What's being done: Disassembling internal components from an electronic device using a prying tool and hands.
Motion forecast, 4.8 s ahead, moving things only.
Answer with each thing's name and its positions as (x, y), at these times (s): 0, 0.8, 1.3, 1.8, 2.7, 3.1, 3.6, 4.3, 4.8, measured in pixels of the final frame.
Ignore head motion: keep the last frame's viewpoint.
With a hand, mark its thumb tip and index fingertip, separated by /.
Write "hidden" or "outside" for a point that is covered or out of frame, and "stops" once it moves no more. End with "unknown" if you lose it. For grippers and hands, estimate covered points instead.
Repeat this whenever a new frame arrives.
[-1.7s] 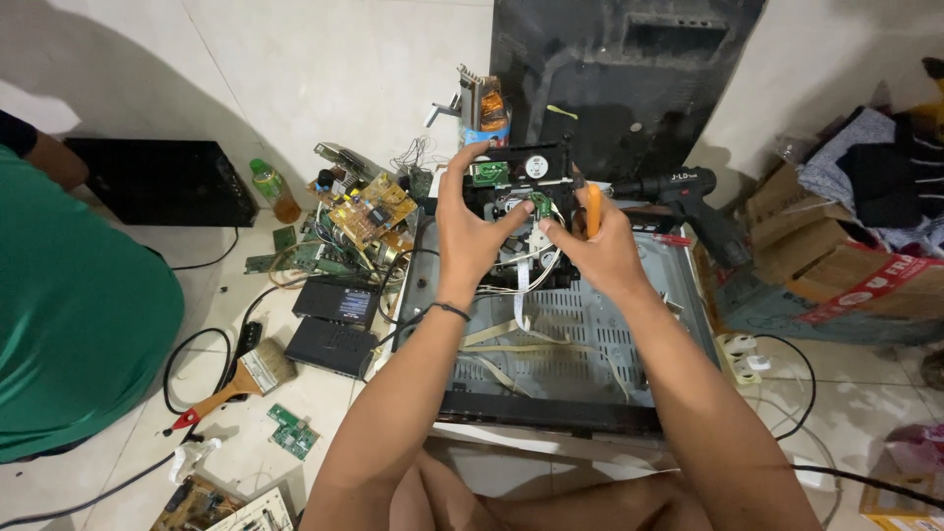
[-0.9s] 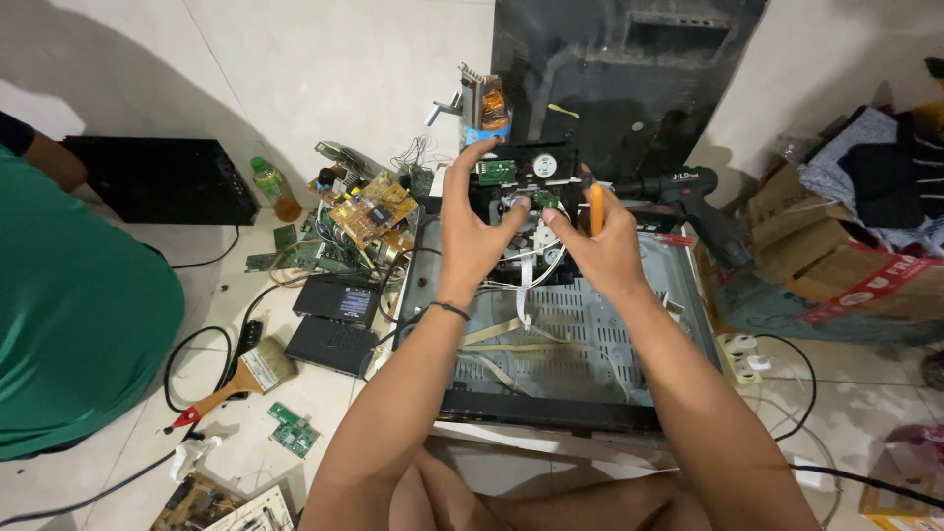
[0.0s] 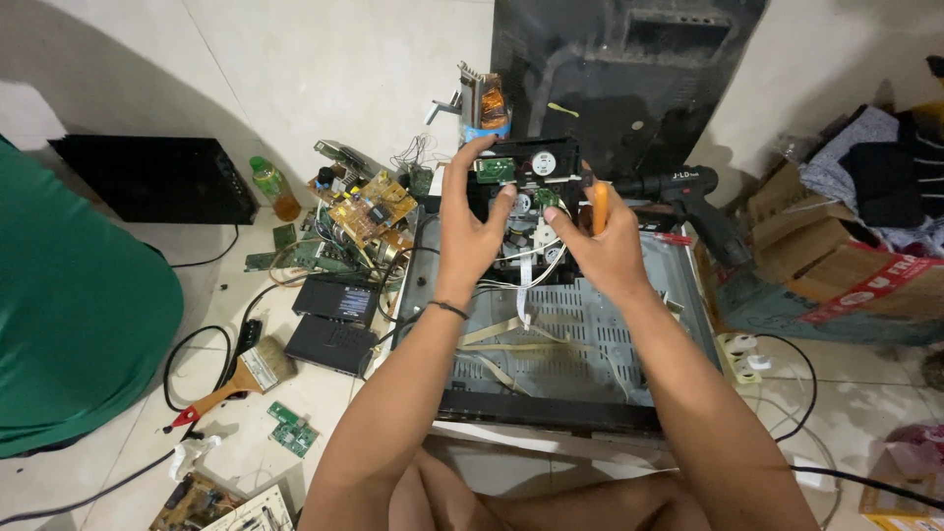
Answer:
black disc drive mechanism with cables: (524, 207) (523, 208) (520, 207) (521, 209) (519, 209) (519, 211) (520, 212) (516, 219) (519, 235)
orange-handled paintbrush: (599, 212) (598, 214) (595, 214) (596, 214) (596, 215) (602, 212) (601, 212) (582, 212) (580, 210)
left hand: (511, 180)/(491, 131) (503, 183)/(487, 130) (523, 189)/(484, 132) (524, 192)/(482, 133) (530, 191)/(482, 136) (528, 193)/(480, 139) (538, 196)/(482, 139) (533, 201)/(483, 144) (530, 214)/(498, 156)
right hand: (540, 212)/(566, 176) (545, 212)/(570, 169) (544, 219)/(571, 180) (544, 219)/(567, 192) (544, 219)/(571, 179) (551, 214)/(564, 180) (539, 220)/(562, 178) (550, 218)/(563, 202) (545, 217)/(577, 202)

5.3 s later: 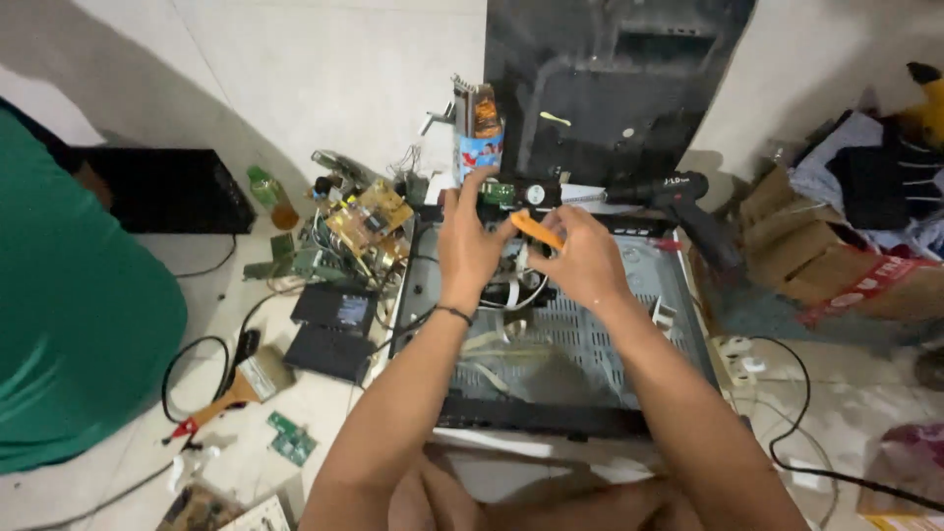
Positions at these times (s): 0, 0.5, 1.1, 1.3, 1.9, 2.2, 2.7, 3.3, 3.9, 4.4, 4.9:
black disc drive mechanism with cables: (516, 242) (521, 244) (520, 244) (519, 237) (518, 244) (516, 246) (517, 246) (517, 252) (509, 247) (509, 247) (485, 223)
orange-handled paintbrush: (541, 233) (559, 226) (560, 217) (559, 213) (557, 221) (555, 222) (552, 223) (557, 229) (572, 215) (593, 230) (591, 198)
left hand: (523, 220)/(494, 171) (509, 191)/(485, 147) (510, 192)/(487, 153) (508, 186)/(489, 145) (507, 189)/(489, 148) (508, 192)/(493, 152) (511, 193)/(493, 152) (513, 197)/(494, 154) (494, 193)/(469, 162) (501, 207)/(465, 162) (454, 184)/(419, 155)
right hand: (524, 251)/(548, 229) (542, 242)/(556, 222) (546, 237)/(557, 221) (544, 232)/(556, 218) (540, 234)/(552, 221) (540, 234)/(552, 225) (540, 234)/(553, 217) (542, 241)/(557, 226) (570, 213)/(563, 217) (561, 212)/(558, 219) (581, 212)/(597, 213)

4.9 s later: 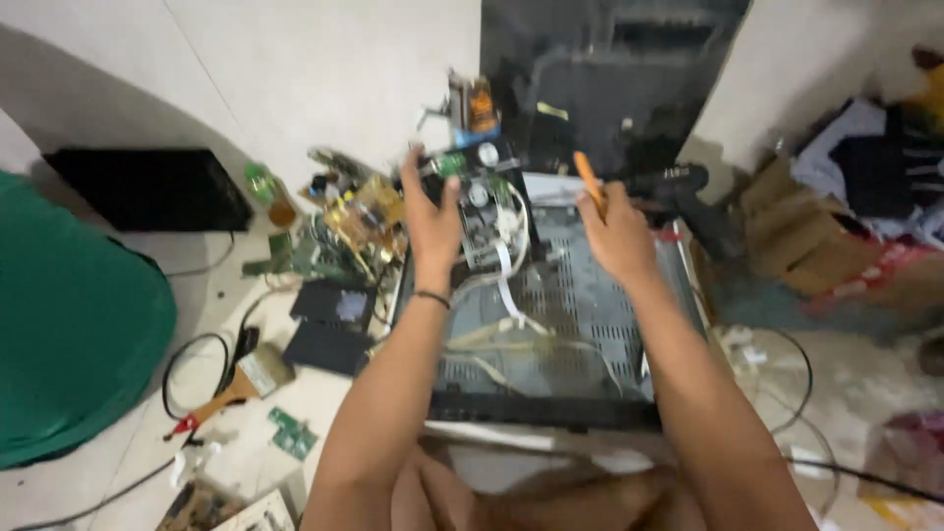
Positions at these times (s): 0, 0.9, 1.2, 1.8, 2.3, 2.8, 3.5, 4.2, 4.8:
black disc drive mechanism with cables: (484, 211) (364, 241) (251, 292) (208, 348) (355, 261) (463, 252) (473, 253) stops
orange-handled paintbrush: (592, 186) (452, 151) (262, 247) (175, 278) (394, 200) (546, 199) (577, 192) (554, 219) (527, 221)
left hand: (451, 171)/(416, 141) (326, 201)/(281, 173) (198, 273)/(153, 248) (155, 306)/(112, 278) (316, 216)/(285, 195) (441, 186)/(430, 172) (451, 188)/(447, 172) (447, 187)/(437, 176) (439, 184)/(440, 175)
right hand: (581, 200)/(598, 201) (428, 157)/(439, 146) (267, 270)/(273, 256) (176, 312)/(227, 322) (375, 211)/(366, 202) (532, 199)/(531, 195) (565, 188)/(558, 183) (539, 222)/(540, 232) (504, 222)/(498, 216)

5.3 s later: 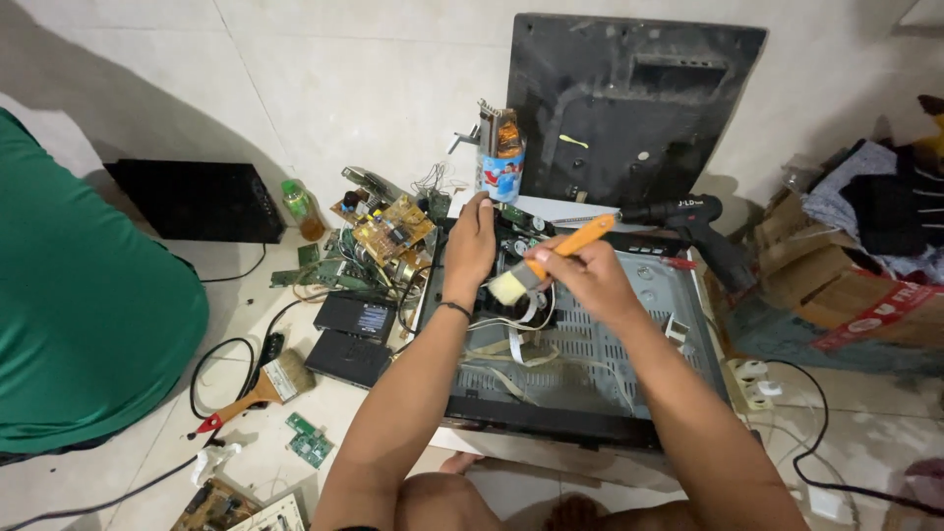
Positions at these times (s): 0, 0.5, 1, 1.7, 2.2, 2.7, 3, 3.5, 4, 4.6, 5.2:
black disc drive mechanism with cables: (513, 265) (513, 265) (514, 263) (515, 265) (514, 267) (514, 266) (515, 265) (518, 267) (522, 267) (495, 228) (491, 213)
orange-handled paintbrush: (553, 255) (546, 275) (537, 283) (511, 320) (576, 265) (553, 279) (548, 285) (559, 275) (577, 236) (572, 247) (597, 221)
left hand: (482, 200)/(483, 193) (484, 201)/(486, 193) (483, 200)/(485, 192) (485, 201)/(488, 192) (489, 202)/(488, 194) (487, 201)/(489, 192) (485, 201)/(487, 194) (486, 203)/(488, 194) (480, 201)/(478, 196) (423, 198)/(423, 189) (415, 199)/(411, 184)
right hand: (540, 257)/(531, 261) (534, 280)/(524, 287) (518, 291)/(508, 299) (518, 317)/(510, 315) (551, 253)/(525, 252) (524, 274)/(523, 287) (521, 285)/(530, 314) (535, 273)/(533, 291) (563, 242)/(559, 258) (545, 280)/(555, 264) (596, 240)/(601, 228)

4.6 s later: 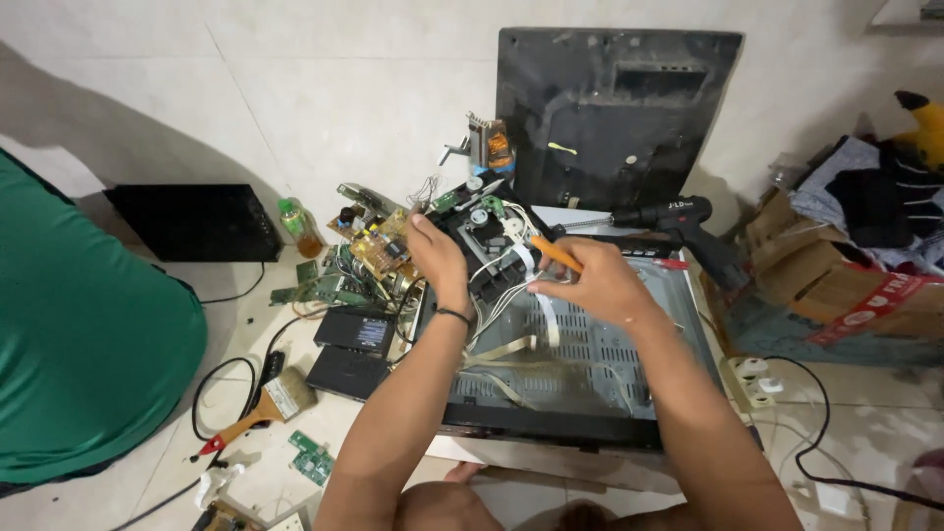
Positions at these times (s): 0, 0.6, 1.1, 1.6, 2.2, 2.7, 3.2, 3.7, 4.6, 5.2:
black disc drive mechanism with cables: (485, 240) (480, 226) stops
orange-handled paintbrush: (559, 255) (583, 228) (600, 222) (585, 231) (597, 237) (556, 247) (560, 251) (550, 268) (560, 252) (563, 254)
left hand: (413, 214)/(413, 205) (404, 216)/(401, 201) (399, 218)/(396, 203) (391, 220)/(384, 197) (393, 218)/(384, 197) (400, 217)/(397, 200) (405, 217)/(403, 197) (403, 214)/(402, 193) (400, 213)/(394, 190) (403, 212)/(402, 192)
right hand: (535, 288)/(544, 272) (583, 247)/(588, 236) (604, 231)/(605, 224) (570, 242)/(567, 242) (556, 256)/(570, 253) (535, 262)/(539, 279) (536, 267)/(535, 282) (538, 269)/(547, 285) (536, 272)/(535, 287) (536, 271)/(529, 275)

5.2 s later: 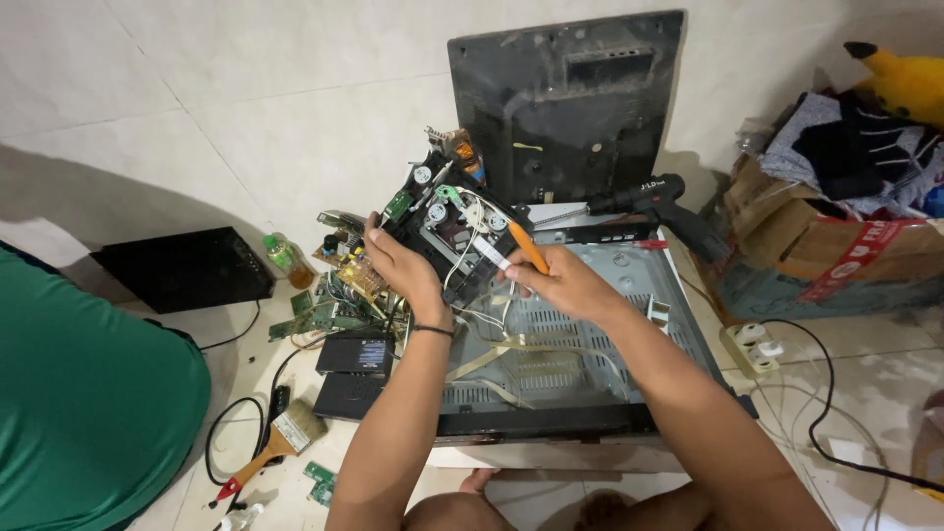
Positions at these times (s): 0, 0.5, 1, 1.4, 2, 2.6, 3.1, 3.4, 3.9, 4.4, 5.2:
orange-handled paintbrush: (531, 251) (538, 253) (540, 251) (539, 250) (543, 242) (540, 243) (539, 245) (540, 245) (540, 245) (541, 244) (555, 232)
right hand: (507, 271)/(502, 276) (512, 277)/(513, 286) (511, 272)/(508, 281) (506, 275)/(508, 284) (509, 273)/(512, 269) (509, 272)/(514, 271) (509, 269)/(515, 266) (511, 268)/(516, 267) (511, 266)/(517, 267) (507, 261)/(525, 263) (510, 267)/(518, 254)

